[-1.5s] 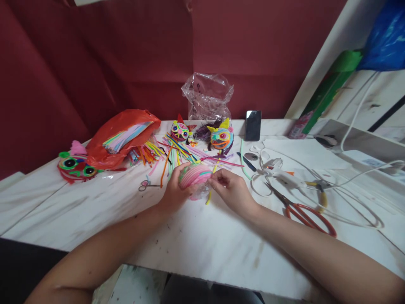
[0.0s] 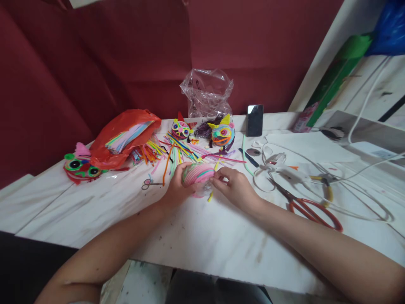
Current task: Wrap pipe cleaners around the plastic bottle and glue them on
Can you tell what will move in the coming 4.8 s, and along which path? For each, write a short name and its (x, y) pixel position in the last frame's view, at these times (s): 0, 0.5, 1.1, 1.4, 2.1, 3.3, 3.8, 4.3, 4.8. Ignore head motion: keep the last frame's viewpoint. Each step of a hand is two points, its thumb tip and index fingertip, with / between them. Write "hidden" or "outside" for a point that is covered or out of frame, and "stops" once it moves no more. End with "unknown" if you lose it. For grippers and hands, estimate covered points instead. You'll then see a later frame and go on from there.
plastic bottle wrapped in pipe cleaners: (198, 178) (198, 179) (195, 176) (186, 168) (193, 171) (197, 173) (197, 175) (201, 179) (201, 179)
pink pipe cleaner: (210, 177) (209, 178) (203, 157) (183, 148) (189, 151) (195, 145) (210, 171) (212, 177) (212, 179)
left hand: (201, 184)/(191, 165) (202, 187)/(194, 166) (191, 170)/(185, 165) (179, 160)/(183, 160) (183, 163)/(191, 163) (187, 166)/(187, 163) (202, 187)/(189, 165) (205, 187)/(193, 167) (201, 184)/(195, 166)
right hand: (213, 179)/(215, 185) (211, 184)/(214, 187) (259, 140)/(232, 140) (271, 125)/(248, 140) (209, 193)/(193, 184) (210, 193)/(200, 188) (214, 182)/(209, 180) (213, 182)/(213, 186) (213, 183)/(214, 186)

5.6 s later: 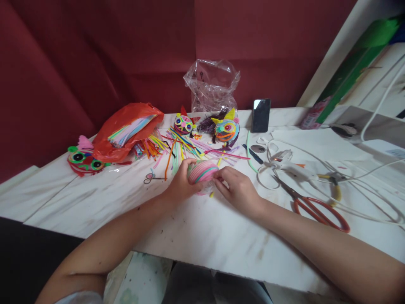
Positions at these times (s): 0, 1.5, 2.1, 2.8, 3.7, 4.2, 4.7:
white hot glue gun: (282, 157) (282, 157) (282, 157) (282, 157) (282, 157) (283, 158) (287, 147)
pink pipe cleaner: (214, 174) (215, 174) (214, 174) (217, 164) (210, 155) (207, 151) (205, 153)
left hand: (206, 183)/(197, 162) (208, 185)/(199, 162) (207, 181)/(196, 163) (202, 175)/(193, 162) unknown
right hand: (215, 179)/(216, 184) (216, 177)/(217, 182) (217, 176)/(216, 180) (221, 169)/(219, 165) (339, 97)/(334, 104) (284, 167)/(289, 170) (279, 160)/(272, 160)

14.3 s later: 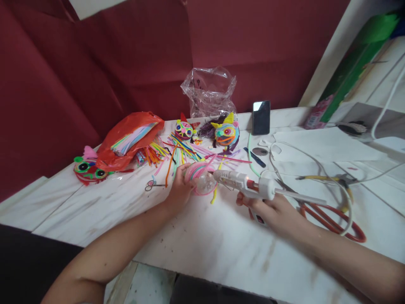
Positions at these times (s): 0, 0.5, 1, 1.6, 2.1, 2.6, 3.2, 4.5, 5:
white hot glue gun: (246, 184) (246, 183) (244, 185) (244, 188) (248, 189) (248, 191) (247, 191) hidden (281, 161)
pink pipe cleaner: (209, 161) (209, 161) (211, 162) (213, 166) (212, 168) (214, 167) (214, 167) hidden (212, 178)
right hand: (248, 200)/(242, 206) (248, 200)/(244, 207) (246, 202)/(242, 209) (246, 204)/(240, 212) (246, 204)/(243, 210) (245, 204)/(241, 211) (247, 205)/(242, 211) (244, 172)/(237, 163) (214, 181)/(217, 184)

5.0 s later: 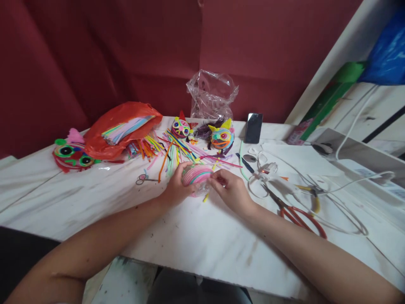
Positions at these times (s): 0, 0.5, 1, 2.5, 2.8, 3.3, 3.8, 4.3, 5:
left hand: (199, 185)/(193, 165) (200, 183)/(191, 167) (200, 185)/(192, 167) (199, 181)/(189, 166) (201, 180)/(191, 166) (202, 183)/(191, 165) (202, 182)/(192, 166) (203, 183)/(193, 166) (189, 165)/(195, 163)

